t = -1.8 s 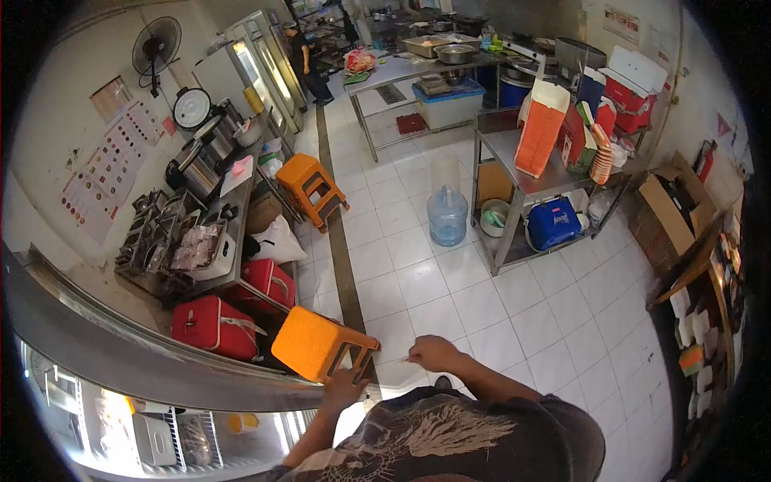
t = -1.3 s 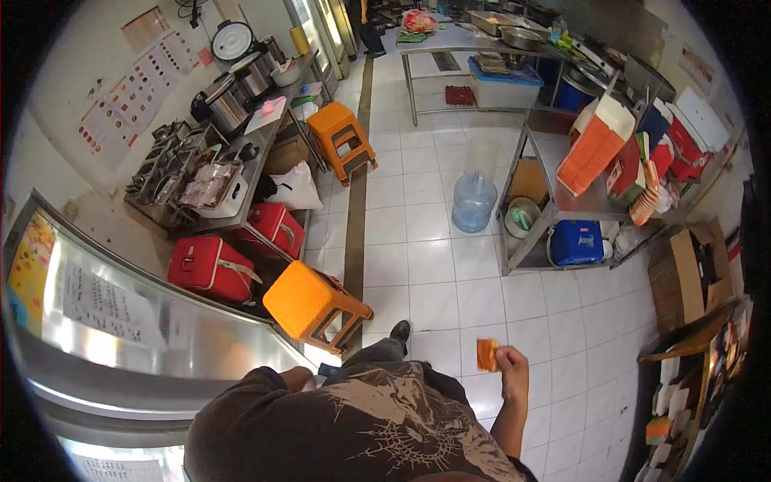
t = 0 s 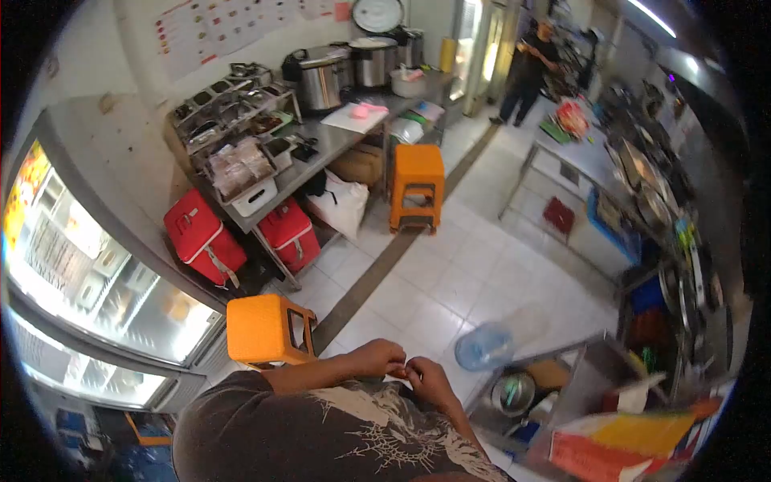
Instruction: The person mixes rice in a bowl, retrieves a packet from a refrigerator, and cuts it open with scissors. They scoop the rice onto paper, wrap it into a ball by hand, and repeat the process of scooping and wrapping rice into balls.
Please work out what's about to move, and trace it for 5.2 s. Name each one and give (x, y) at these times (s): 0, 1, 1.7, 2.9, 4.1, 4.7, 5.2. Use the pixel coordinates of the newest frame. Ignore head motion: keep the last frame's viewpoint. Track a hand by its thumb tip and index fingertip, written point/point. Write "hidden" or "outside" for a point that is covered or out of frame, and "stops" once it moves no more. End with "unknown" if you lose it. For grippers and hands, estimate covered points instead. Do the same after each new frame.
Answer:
orange sauce packet: hidden (314, 184) (305, 139) (309, 124) (305, 129) (304, 126) (299, 118)
black-handled scissors: (308, 143) (308, 143) (323, 139) (342, 135) (340, 139) (339, 140) (325, 143)
left hand: (402, 369)/(400, 363) (308, 178)/(315, 184) (303, 135)/(303, 141) (312, 120)/(302, 124) (307, 128)/(295, 129) (306, 123)/(295, 126) (301, 119)/(289, 118)
right hand: (410, 370)/(410, 368) (320, 150)/(323, 152) (327, 133)/(329, 132) (338, 123)/(340, 131) (337, 123)/(338, 129) (335, 122)/(337, 127) (326, 126)/(328, 124)

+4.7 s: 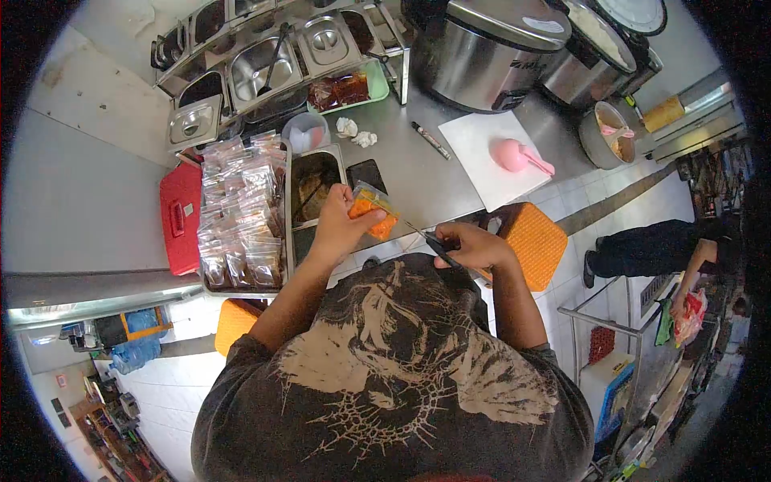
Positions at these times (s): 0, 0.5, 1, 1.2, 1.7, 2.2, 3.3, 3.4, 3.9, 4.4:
orange sauce packet: (373, 214) (366, 203) (382, 212) (415, 210) (418, 212) (407, 229) (406, 270) (408, 289) (445, 411) (469, 479)
black-handled scissors: (434, 242) (419, 189) (428, 190) stops
left hand: (380, 212)/(355, 200) (370, 205)/(343, 191) (390, 214)/(371, 187) (398, 207)/(385, 186) (409, 217)/(410, 211) (399, 211)/(403, 213) (403, 265)/(398, 264) (408, 278)/(405, 279) (458, 400)/(454, 398) (477, 474)/(477, 474)
right hand: (433, 265)/(439, 248) (430, 194)/(438, 185) (410, 224)/(411, 228) (417, 211)/(413, 219) (428, 209)/(423, 219) (421, 210)/(422, 217) (416, 266)/(410, 271) (420, 282)/(413, 286) (453, 439)/(446, 444) outside

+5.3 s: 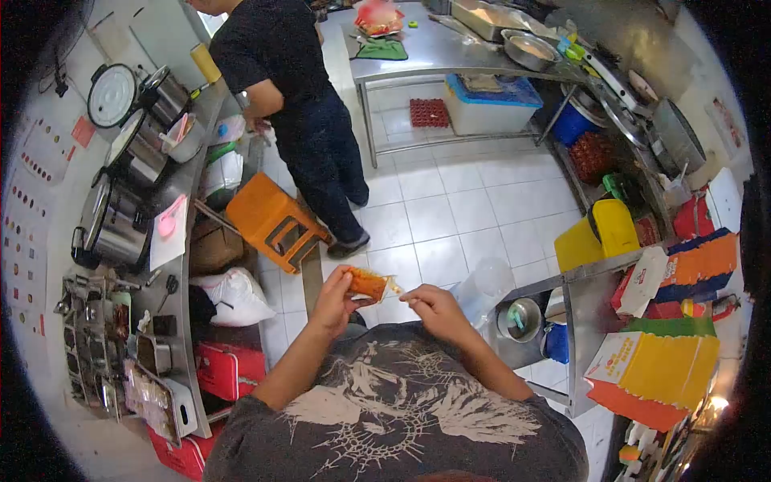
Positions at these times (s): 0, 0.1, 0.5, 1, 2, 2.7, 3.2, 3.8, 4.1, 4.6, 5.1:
orange sauce packet: (367, 284) (363, 283) (323, 250) (284, 145) (189, 123) (170, 122) (176, 115) (181, 122) stops
left hand: (350, 272)/(360, 266) (344, 274)/(355, 270) (320, 256)/(317, 243) (275, 152)/(279, 148) (184, 128)/(186, 127) (167, 124)/(166, 127) (174, 120)/(173, 120) (180, 126)/(180, 128) (179, 121)/(177, 123) (181, 125)/(180, 128) (181, 128)/(180, 130)
right hand: (412, 301)/(405, 297) (401, 301)/(396, 297) (359, 262)/(355, 263) (302, 153)/(299, 155) (246, 91)/(244, 95) (182, 122)/(177, 127) (171, 113)/(168, 117) (179, 119)/(178, 120) stops

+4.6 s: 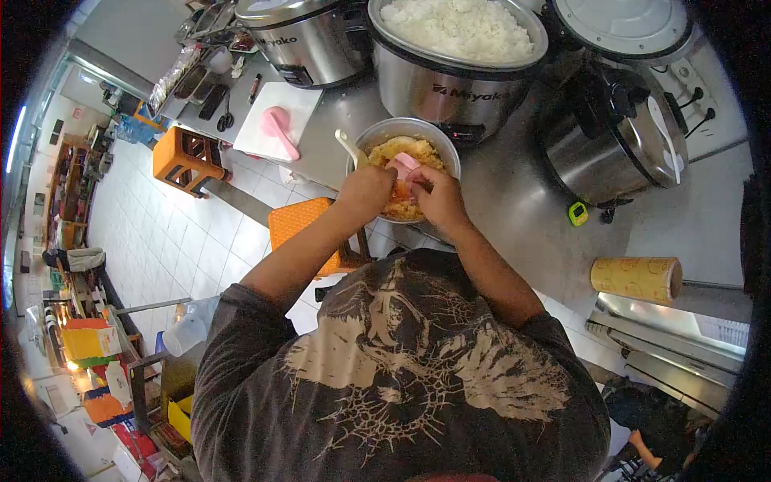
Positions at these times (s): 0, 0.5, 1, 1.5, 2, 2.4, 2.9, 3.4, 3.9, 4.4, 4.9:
orange sauce packet: (400, 190) (399, 194) (390, 171) (318, 227) (241, 373) (223, 375) (205, 346) (195, 427) (186, 427) (190, 457) hidden
left hand: (382, 189)/(381, 184) (382, 185)/(382, 183) (379, 168)/(376, 164) (306, 241)/(314, 225) (246, 379)/(245, 366) (249, 422)/(249, 416) (291, 438)/(292, 435) (290, 459)/(290, 455) outside outside outside
right hand: (411, 184)/(410, 180) (414, 188)/(414, 184) (427, 178)/(433, 165) (390, 229)/(387, 221) (249, 371)/(247, 367) (224, 370)/(223, 366) (205, 347)/(205, 340) (192, 425)/(192, 423) (185, 426)/(185, 423) (188, 455)/(188, 453) (184, 438)/(186, 434)

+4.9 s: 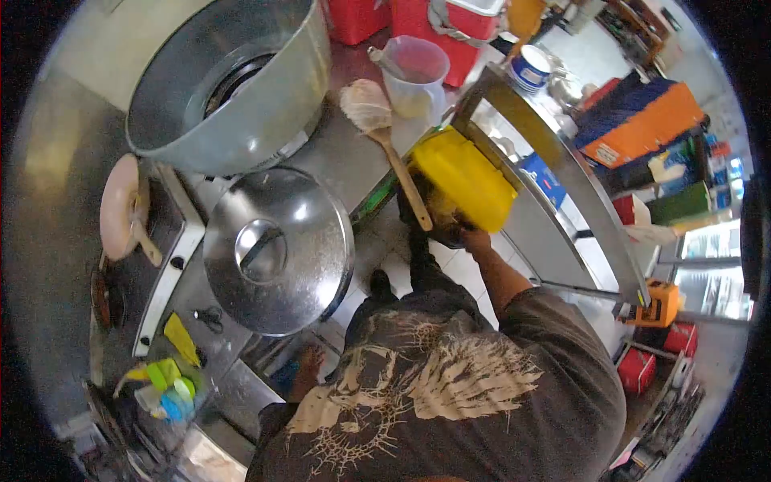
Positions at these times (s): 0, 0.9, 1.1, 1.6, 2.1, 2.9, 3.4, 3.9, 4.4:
yellow trash bin lid: (465, 178) (468, 213) stops
left hand: (310, 338)/(313, 337) (491, 324)/(485, 321) (523, 351)/(518, 348) (580, 400)/(575, 398) outside outside outside outside outside
right hand: (460, 229)/(464, 234) (494, 434)/(490, 434) (492, 451)/(488, 450) outside outside outside outside outside outside

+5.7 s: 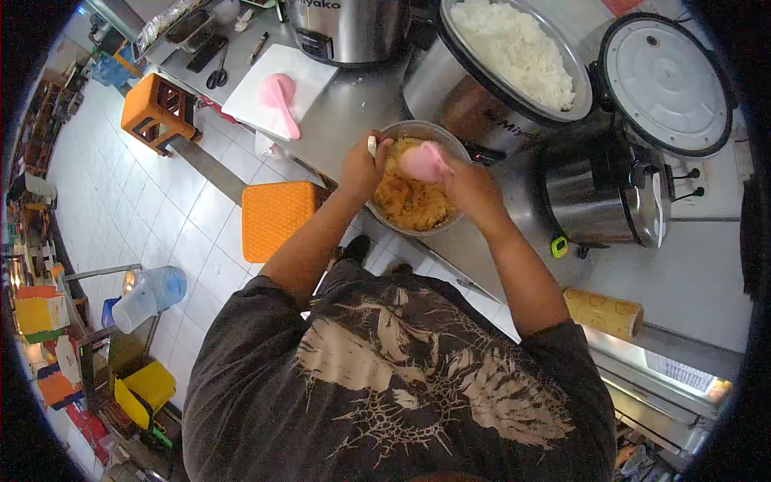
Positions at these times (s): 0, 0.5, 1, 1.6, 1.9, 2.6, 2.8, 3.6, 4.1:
pink rice scoop: (424, 163) (408, 209) (411, 199) (404, 165) (427, 191) (429, 170) (406, 169) (407, 169) (419, 174)
right hand: (441, 171)/(437, 163) (424, 213)/(420, 200) (432, 200)/(423, 189) (422, 180)/(417, 160) (441, 200)/(430, 182) (449, 173)/(443, 163) (428, 186)/(425, 177) (427, 183)/(424, 172) (436, 190)/(432, 180)

